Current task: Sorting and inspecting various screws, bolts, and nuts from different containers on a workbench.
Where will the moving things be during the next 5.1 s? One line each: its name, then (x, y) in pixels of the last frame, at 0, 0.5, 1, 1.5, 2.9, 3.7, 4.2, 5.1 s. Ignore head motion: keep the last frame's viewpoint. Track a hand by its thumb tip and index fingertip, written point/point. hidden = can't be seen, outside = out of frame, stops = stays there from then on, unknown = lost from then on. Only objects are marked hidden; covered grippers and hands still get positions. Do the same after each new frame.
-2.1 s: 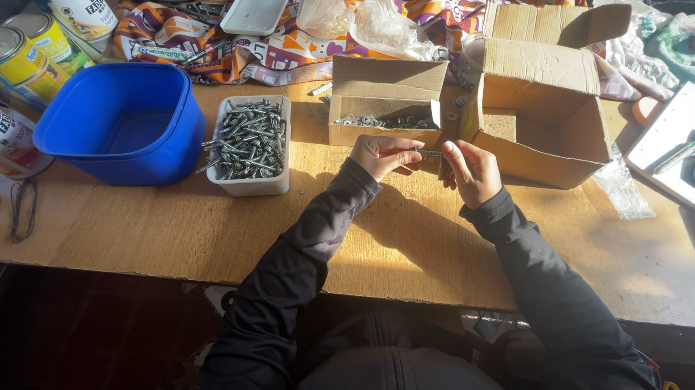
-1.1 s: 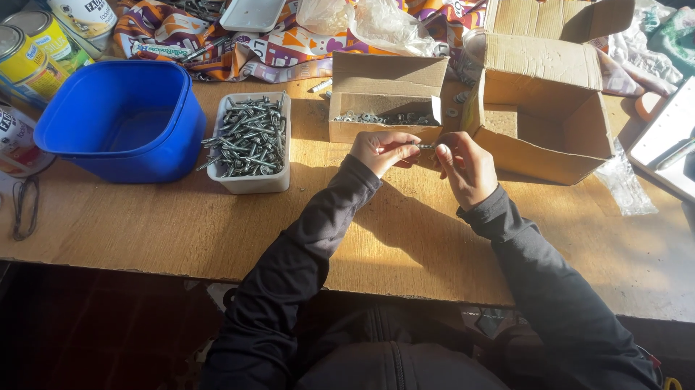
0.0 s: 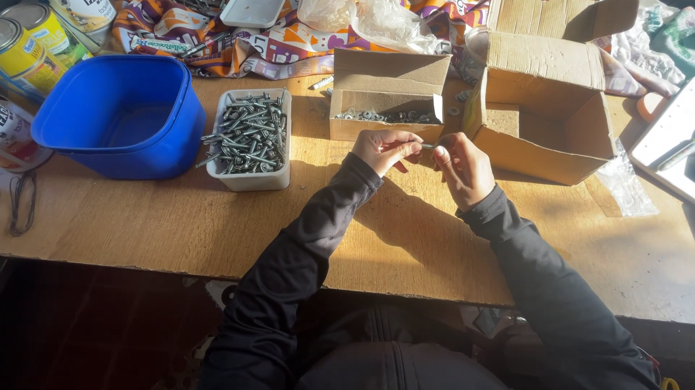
right hand: (440, 146)/(436, 153) (440, 147)/(439, 155) (441, 146)/(441, 172) (446, 145)/(441, 160) (438, 145)/(438, 170) (435, 148)/(433, 170) (427, 159)/(435, 155) (438, 151)/(436, 173)

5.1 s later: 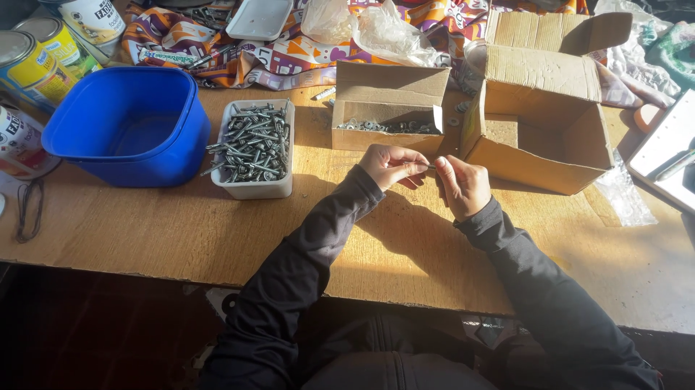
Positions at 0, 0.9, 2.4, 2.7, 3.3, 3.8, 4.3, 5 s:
left hand: (422, 166)/(425, 159) (425, 175)/(427, 163) (425, 166)/(424, 160) (428, 171)/(428, 163) (429, 178)/(432, 163) (418, 157)/(412, 168) stops
right hand: (437, 161)/(435, 182) (435, 154)/(444, 189) (431, 160)/(429, 185) (439, 155)/(434, 184) (433, 158)/(449, 183) (440, 145)/(446, 179) (424, 168)/(422, 171) (425, 165)/(423, 169)

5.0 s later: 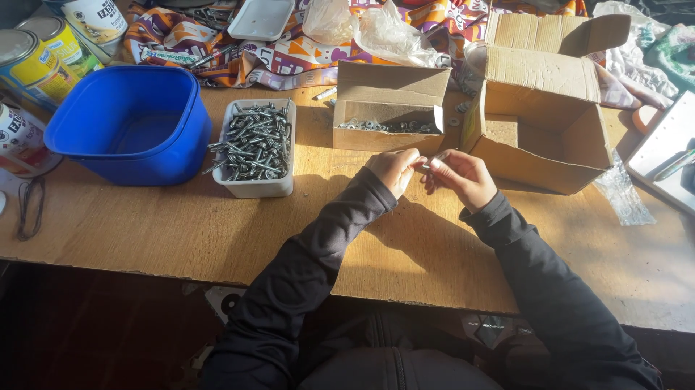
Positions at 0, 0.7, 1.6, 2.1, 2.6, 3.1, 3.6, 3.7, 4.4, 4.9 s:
right hand: (427, 165)/(425, 168) (422, 169)/(424, 161) (424, 163)/(419, 174) (426, 169)/(428, 163) (430, 159)/(422, 175) (428, 165)/(428, 164) (428, 168)/(434, 155) (434, 157)/(431, 158) (428, 163)/(428, 158) (436, 156)/(428, 174)

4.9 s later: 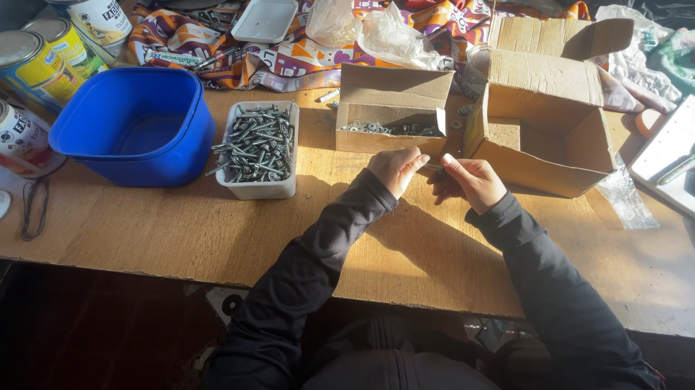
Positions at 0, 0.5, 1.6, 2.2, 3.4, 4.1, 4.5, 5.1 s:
right hand: (439, 159)/(432, 177) (435, 164)/(434, 166) (434, 173)/(441, 164) (435, 168)/(442, 159) (435, 169)/(445, 154) (435, 167)/(443, 153) (436, 165)/(440, 155) (438, 164)/(442, 159)

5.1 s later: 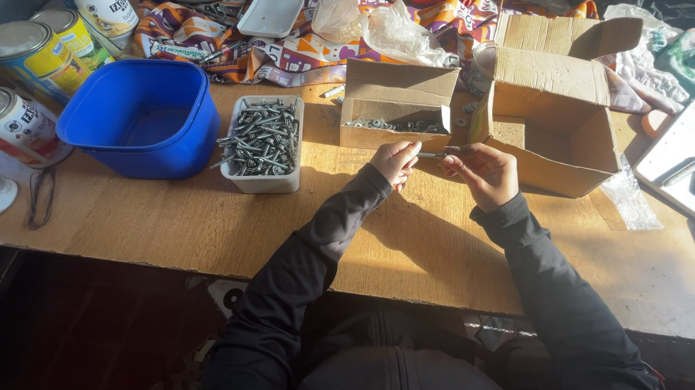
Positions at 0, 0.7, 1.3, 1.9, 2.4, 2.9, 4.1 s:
small cardboard box of nuts and washers: (396, 118) (396, 118) (396, 118) (396, 118) (396, 119) (394, 118) (403, 137)
left hand: (419, 142)/(409, 164) (264, 114)/(268, 126) (273, 139)/(256, 122) (363, 154)/(352, 129) (379, 148)/(385, 131) (376, 143)/(375, 136) (378, 154)/(379, 153)
right hand: (442, 160)/(445, 155) (436, 164)/(437, 157) (440, 163)/(440, 157) (439, 167)/(438, 162) (482, 147)/(482, 128) (486, 146)/(489, 131) (406, 136)/(403, 131)

